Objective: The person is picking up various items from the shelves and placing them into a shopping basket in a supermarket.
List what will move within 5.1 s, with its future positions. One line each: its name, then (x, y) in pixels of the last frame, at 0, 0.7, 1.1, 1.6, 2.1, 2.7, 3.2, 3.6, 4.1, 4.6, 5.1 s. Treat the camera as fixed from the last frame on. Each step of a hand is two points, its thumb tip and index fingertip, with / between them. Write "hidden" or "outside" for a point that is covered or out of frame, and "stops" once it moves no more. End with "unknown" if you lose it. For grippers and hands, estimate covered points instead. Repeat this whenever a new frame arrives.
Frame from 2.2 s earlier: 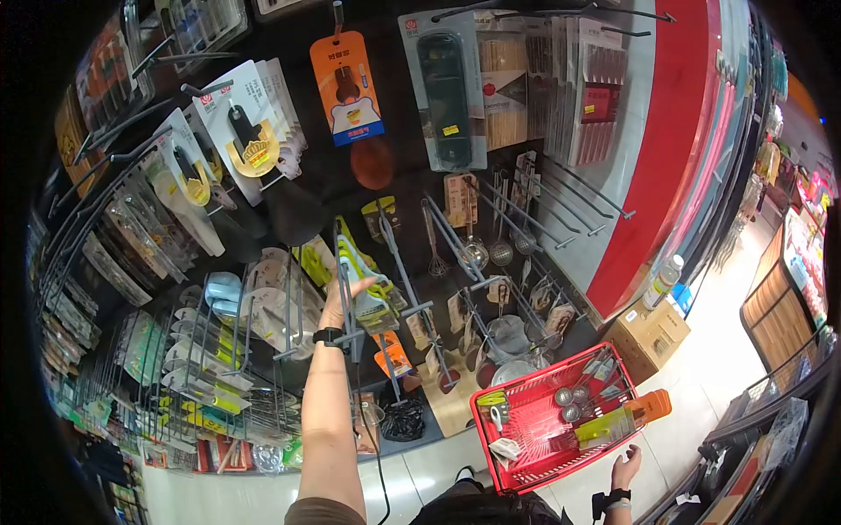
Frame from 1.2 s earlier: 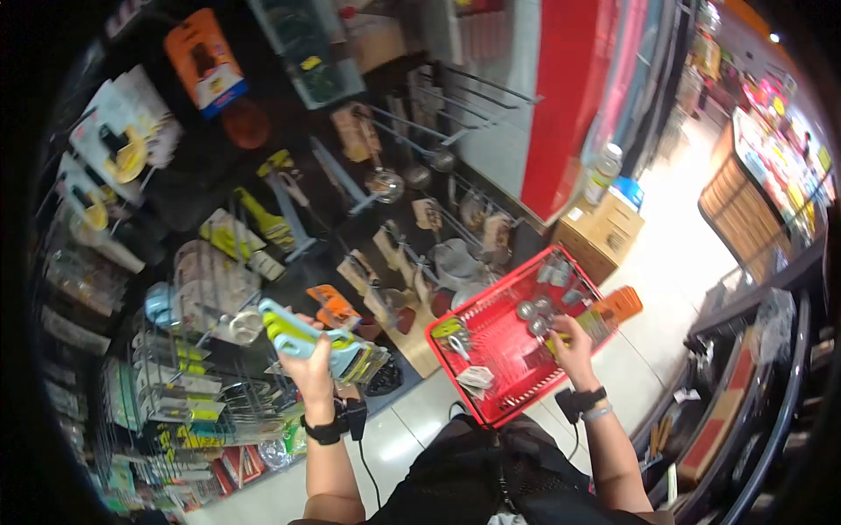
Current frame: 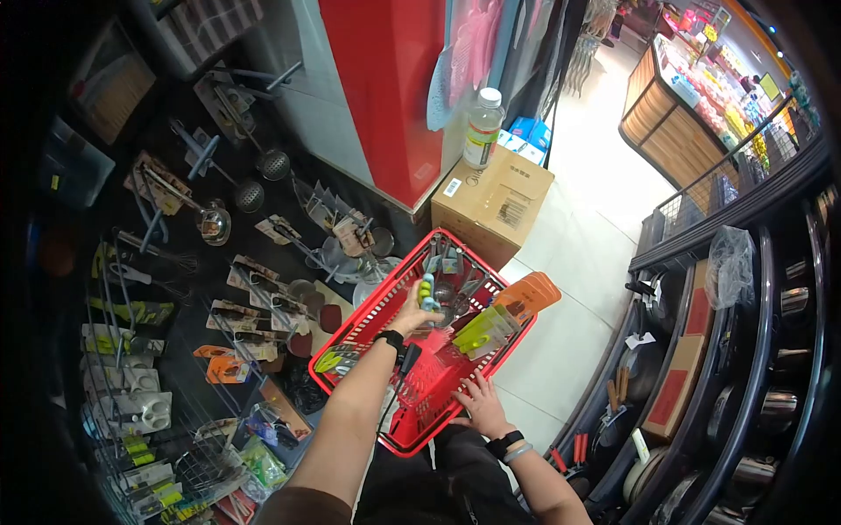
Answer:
bunch of green and blue graters: (428, 291) (430, 272) (428, 275) (417, 279) (419, 293) stops
white oval utensil packs: (131, 404) (131, 404) (131, 404) (131, 404) (131, 404) (131, 404) (122, 397) (122, 390) (144, 449) (177, 480) (320, 450)
left hand: (441, 315)/(424, 278) (437, 288)/(413, 273) (417, 295)/(410, 289) (415, 308)/(397, 292) (172, 420)/(159, 422) (112, 423)/(99, 428) (100, 412)/(95, 413) (97, 409)/(92, 408) (114, 464)/(120, 479) (151, 504)/(148, 511) (301, 483)/(284, 478)

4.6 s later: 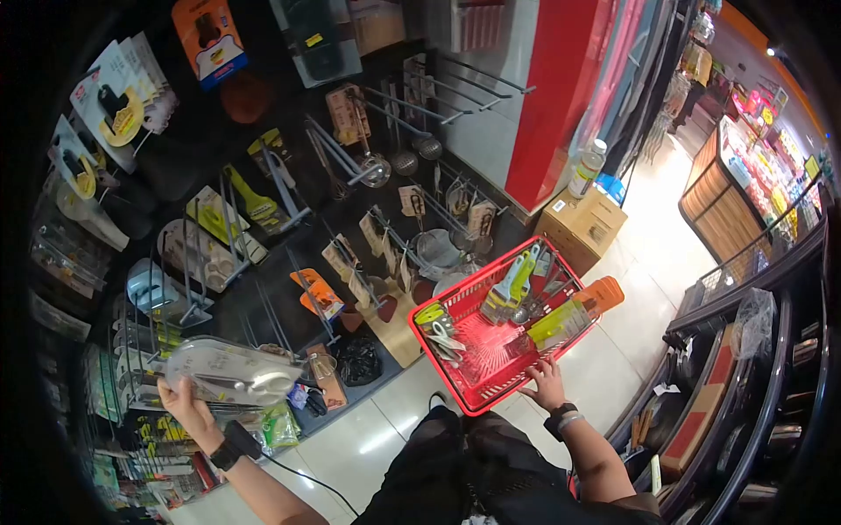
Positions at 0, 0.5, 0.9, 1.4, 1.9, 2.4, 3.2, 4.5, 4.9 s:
white oval utensil packs: (234, 371) (439, 358) (523, 341) (508, 328) (506, 344) (515, 344) (511, 322) (482, 305) (485, 317)
left hand: (190, 380)/(179, 385) (447, 353)/(433, 345) (531, 335)/(528, 325) (419, 340)/(416, 336) (384, 370)/(385, 367) (467, 324)/(466, 321) (453, 347)/(452, 338) (404, 384)/(402, 375) (342, 443)/(341, 444)
right hand: (519, 389)/(529, 369) (526, 378)/(539, 344) (542, 345)/(543, 332) (523, 326)/(528, 326) (512, 337)/(513, 334) (534, 347)/(532, 346) (521, 312)/(521, 308) (515, 300)/(524, 275) (468, 375)/(464, 363)

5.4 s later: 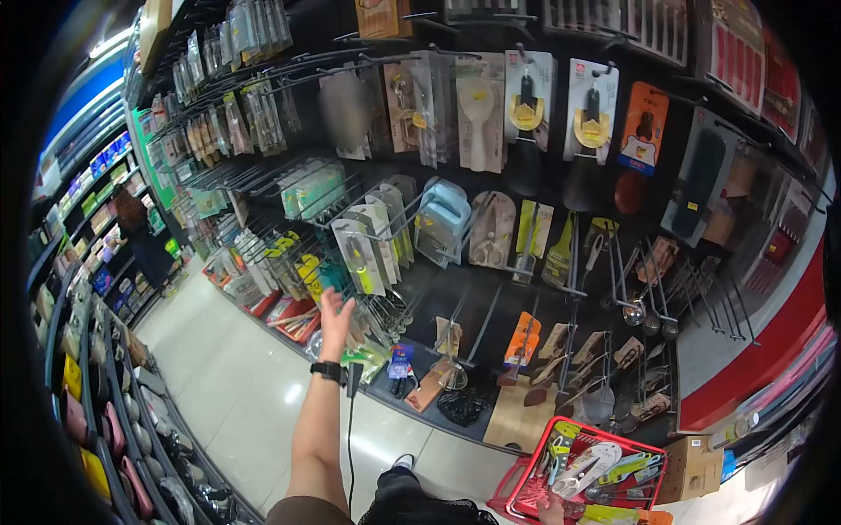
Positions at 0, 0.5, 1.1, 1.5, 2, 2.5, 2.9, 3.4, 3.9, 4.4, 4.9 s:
packaged green-handled peelers: (359, 259) (359, 253) (354, 273) (347, 279) (373, 337) (478, 435) (596, 503) (581, 496) (575, 512) (568, 514) outside
left hand: (351, 298)/(331, 283) (350, 245)/(351, 210) (342, 239)/(347, 230) (328, 235)/(334, 233) (372, 303)/(375, 307) (510, 401)/(522, 397) (514, 402)/(520, 401) (500, 424)/(505, 420) (491, 422)/(495, 417) (543, 446)/(549, 442) (564, 459)/(571, 460)
right hand: (535, 494)/(545, 485) (512, 481)/(521, 474) (486, 445)/(490, 441) (481, 427)/(484, 424) (432, 364)/(447, 350) (522, 439)/(525, 447) (619, 511)/(608, 523) (602, 501)/(596, 508) (599, 520)/outside (591, 522)/outside outside

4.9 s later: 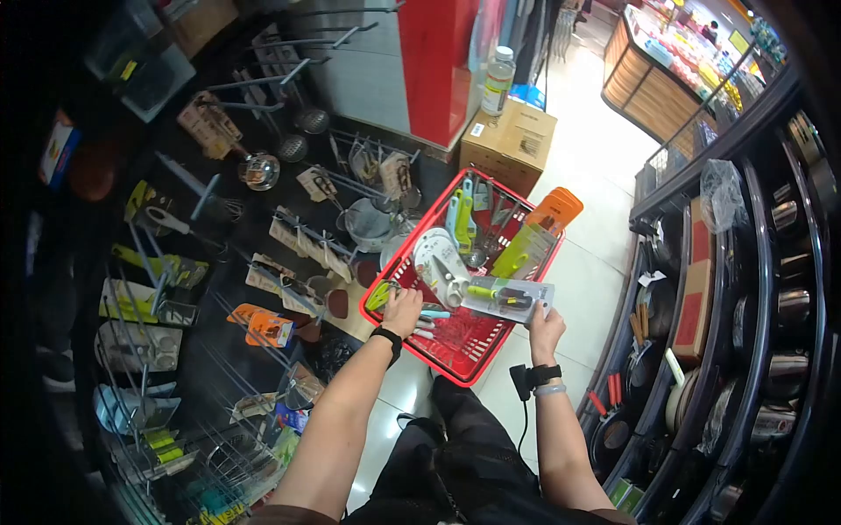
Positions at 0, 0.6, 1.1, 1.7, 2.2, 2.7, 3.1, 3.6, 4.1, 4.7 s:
packaged green-handled peelers: (507, 298) (490, 296) (484, 307) stops
packaged dark-handled peelers: (154, 469) (154, 469) (154, 469) (154, 469) (154, 469) (154, 469) (151, 476) (172, 501) outside (330, 496)
whisks with green cards: (398, 304) (389, 303) (388, 306) (380, 318) stops
left hand: (412, 311)/(416, 301) (415, 324)/(410, 324) (407, 331)/(402, 327) (352, 417)/(343, 399) (256, 507)/(254, 502) (162, 503)/(151, 500) (135, 491)/(128, 478) (151, 513)/(145, 506) outside (301, 478)/(292, 463)
right hand: (537, 301)/(534, 308) (516, 295)/(519, 304) (505, 308)/(518, 297) (496, 314)/(522, 287) (416, 367)/(406, 339) (391, 410)/(380, 393) (401, 428)/(394, 414) (376, 437)/(370, 429) (319, 475)/(313, 464) (340, 486)/(331, 470)

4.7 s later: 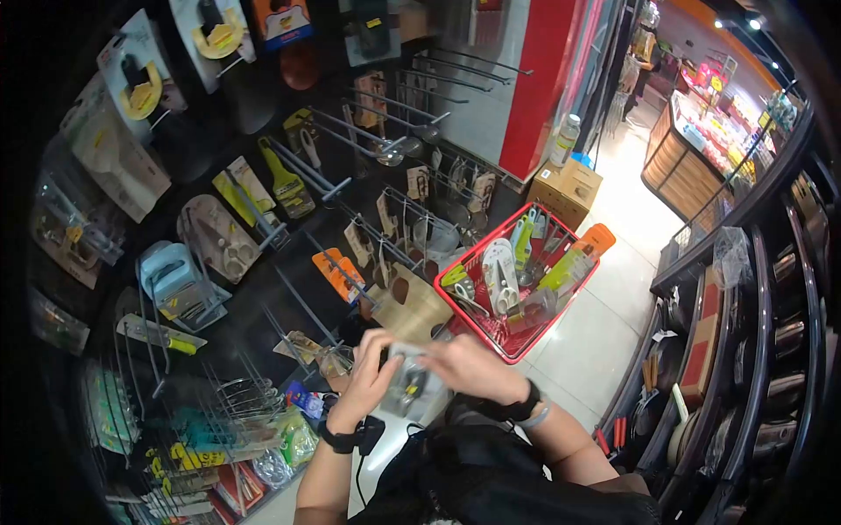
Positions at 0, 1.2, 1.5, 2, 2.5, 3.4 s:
packaged dark-handled peelers: (413, 383) (524, 309) (525, 312) (507, 299) (509, 308) (513, 326)
left hand: (394, 355)/(392, 338) (385, 370)/(384, 364) (375, 373)/(373, 365) (217, 414)/(220, 411) (150, 447)/(150, 448) (214, 432)/(218, 432)
right hand: (443, 353)/(435, 341) (543, 299)/(546, 302) (546, 315)/(558, 305) (541, 311)/(562, 299) (476, 310)/(484, 290) (432, 394)/(431, 383)

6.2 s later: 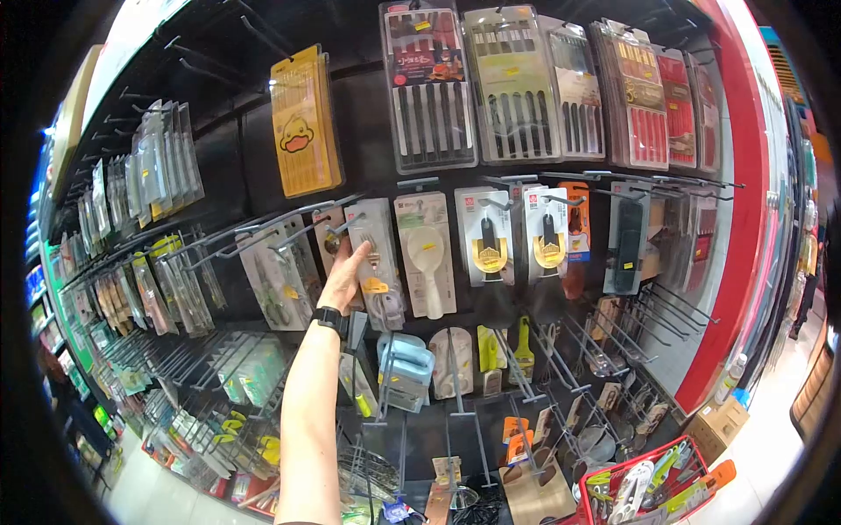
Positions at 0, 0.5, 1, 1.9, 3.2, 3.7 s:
packaged steel forks: hidden hidden hidden (341, 310) (663, 503) (636, 501)

